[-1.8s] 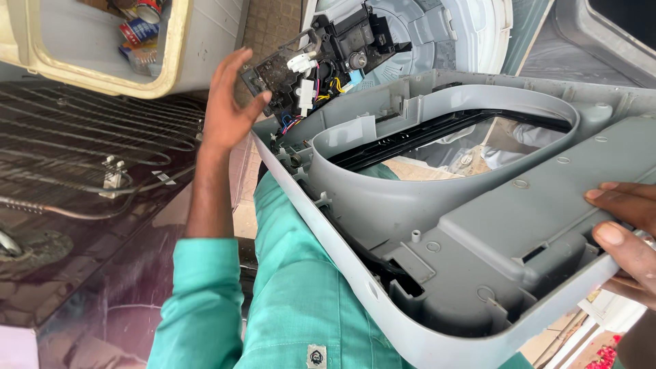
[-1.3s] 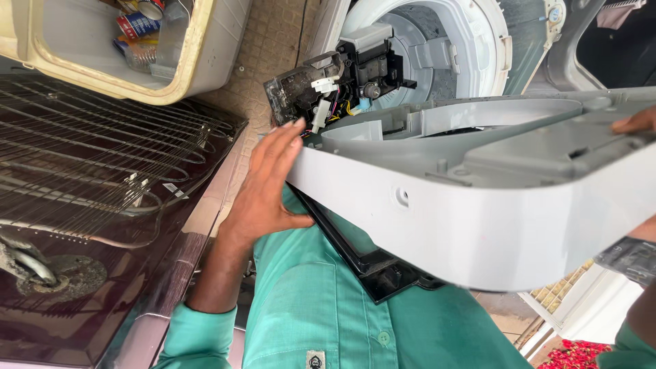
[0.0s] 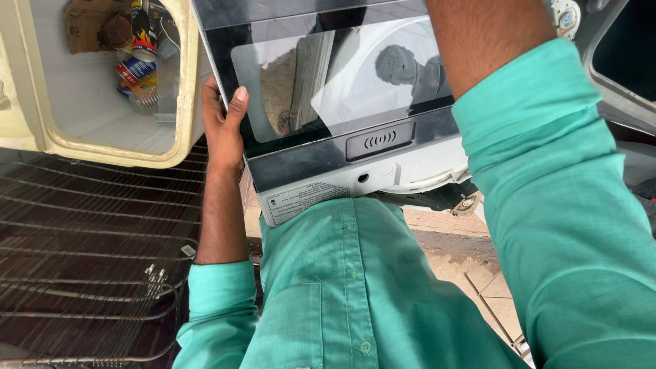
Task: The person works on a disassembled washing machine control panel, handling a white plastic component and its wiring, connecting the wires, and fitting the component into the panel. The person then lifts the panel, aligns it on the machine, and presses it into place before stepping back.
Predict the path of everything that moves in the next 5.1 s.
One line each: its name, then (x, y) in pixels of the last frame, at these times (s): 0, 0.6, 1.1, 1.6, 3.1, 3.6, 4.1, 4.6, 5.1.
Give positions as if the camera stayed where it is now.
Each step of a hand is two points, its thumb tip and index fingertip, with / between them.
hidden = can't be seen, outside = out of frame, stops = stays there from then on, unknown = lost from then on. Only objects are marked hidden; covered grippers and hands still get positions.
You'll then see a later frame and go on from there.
grey washing machine top panel with glass lid: (343, 87) (354, 77) (347, 68) (368, 96) (417, 129) (428, 147) (419, 148) (408, 142) (415, 144)
left hand: (244, 87)/(226, 66) (228, 77)/(224, 73) (248, 148)/(256, 141) (255, 164)/(261, 143) (314, 157)/(312, 138) (328, 157)/(306, 130) (325, 190)/(306, 154) (306, 216)/(314, 191) (309, 211)/(299, 182)

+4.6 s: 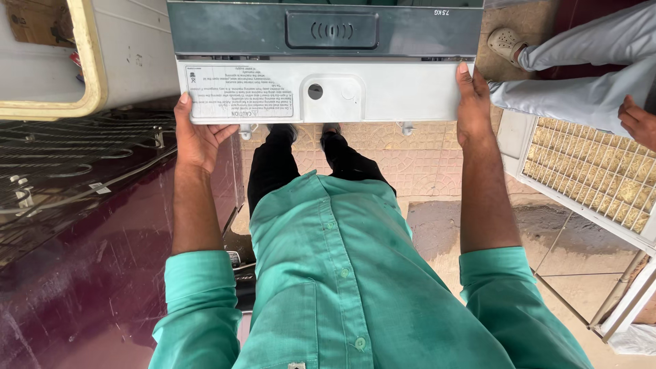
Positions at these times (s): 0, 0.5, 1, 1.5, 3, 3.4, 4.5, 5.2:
grey washing machine top panel with glass lid: (330, 26) (334, 21) (354, 14) (353, 10) outside outside outside outside
left hand: (181, 95)/(216, 90) (183, 89)/(197, 81) (191, 167)/(205, 154) (206, 188)/(218, 177) outside/(194, 2) outside/(202, 12) (178, 31)/(224, 38) (193, 93)/(233, 97)
right hand: (462, 58)/(467, 60) (448, 67)/(454, 56) (436, 111)/(451, 101) (427, 150)/(419, 145) (462, 8)/(451, 9) (471, 23)/(461, 20) (479, 42)/(467, 57) (458, 96)/(484, 102)

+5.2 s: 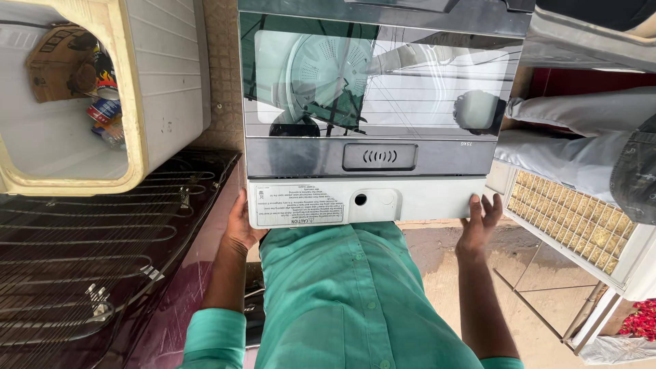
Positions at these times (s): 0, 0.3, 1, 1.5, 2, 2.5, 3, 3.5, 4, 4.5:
grey washing machine top panel with glass lid: (379, 97) (379, 99) (376, 110) (383, 121) (373, 123) (362, 128) (366, 129) (378, 131) (369, 147) (370, 146)
left hand: (240, 187)/(272, 184) (242, 203)/(276, 186) (333, 200)/(324, 186) (331, 188)/(329, 175) (309, 177)/(317, 164) (297, 174)/(304, 161) (294, 177)/(302, 164) (280, 179)/(288, 166) (278, 178)/(283, 167) (279, 191)/(281, 182)
right hand: (475, 197)/(493, 195) (444, 217)/(420, 204) (419, 212)/(391, 200) (431, 219)/(397, 206) (430, 225)/(394, 212) stops

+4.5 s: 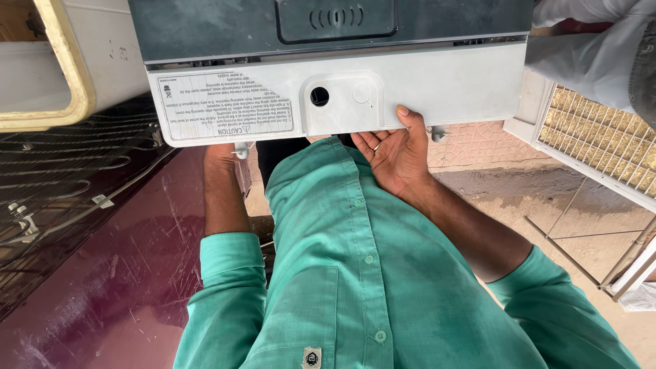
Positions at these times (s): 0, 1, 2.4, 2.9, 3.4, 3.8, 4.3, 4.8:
grey washing machine top panel with glass lid: (336, 31) (344, 24) (344, 26) (340, 24) (342, 27) (341, 25) (338, 20) (334, 17)
left hand: (233, 100)/(239, 92) (290, 111)/(285, 104) (302, 115)/(296, 99) (306, 125)/(299, 104) (306, 126)/(303, 104) (274, 128)/(272, 116) (197, 131)/(217, 101) (133, 106)/(207, 84)
right hand: (404, 109)/(369, 108) (408, 106)/(367, 110) (400, 104)/(366, 110) (390, 100)/(365, 108) stops

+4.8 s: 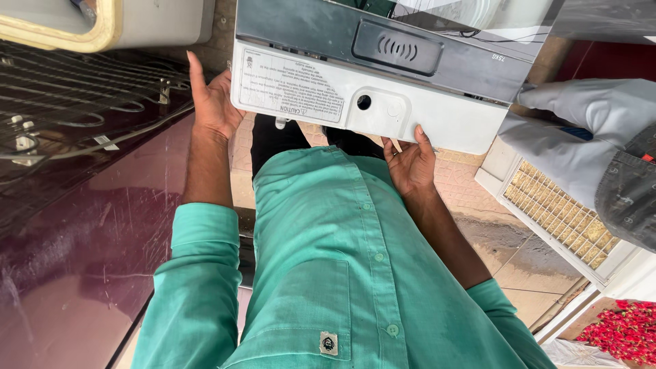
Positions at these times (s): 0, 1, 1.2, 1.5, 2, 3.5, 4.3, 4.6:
grey washing machine top panel with glass lid: (398, 39) outside outside outside (396, 9) (394, 19) (395, 25) (395, 29)
left hand: (183, 58)/(256, 61) (237, 24)/(239, 7) (238, 21)/outside (237, 22)/(241, 7) (240, 31)/(243, 22) (236, 43)/(246, 28) (243, 39)/(251, 22) (234, 27)/(243, 16)
right hand: (420, 126)/(404, 120) (414, 118)/(396, 112) (413, 120)/(404, 110) (424, 132)/(406, 111) (435, 139)/(393, 106) (426, 137)/(412, 110) (428, 133)/(411, 114) (427, 131)/(406, 116)

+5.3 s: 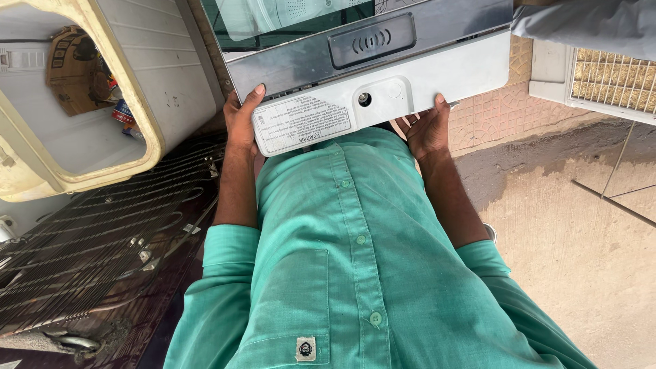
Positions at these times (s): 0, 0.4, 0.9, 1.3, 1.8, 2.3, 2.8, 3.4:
grey washing machine top panel with glass lid: (367, 31) (364, 30) (361, 29) (363, 34) (363, 39) (355, 19) outside outside
left hand: (261, 86)/(252, 82) (256, 88)/(251, 77) (252, 81)/(251, 77) (250, 82)/(251, 76) (249, 81)/(241, 85) (249, 97)/(217, 89) (289, 128)/(261, 118) (548, 329)/(578, 322)
right hand: (442, 89)/(416, 83) (438, 91)/(406, 87) (435, 90)/(407, 85) (437, 89)/(413, 90) (438, 87)/(414, 87) (421, 102)/(410, 101) (423, 115)/(418, 118) (391, 113)/(378, 100)

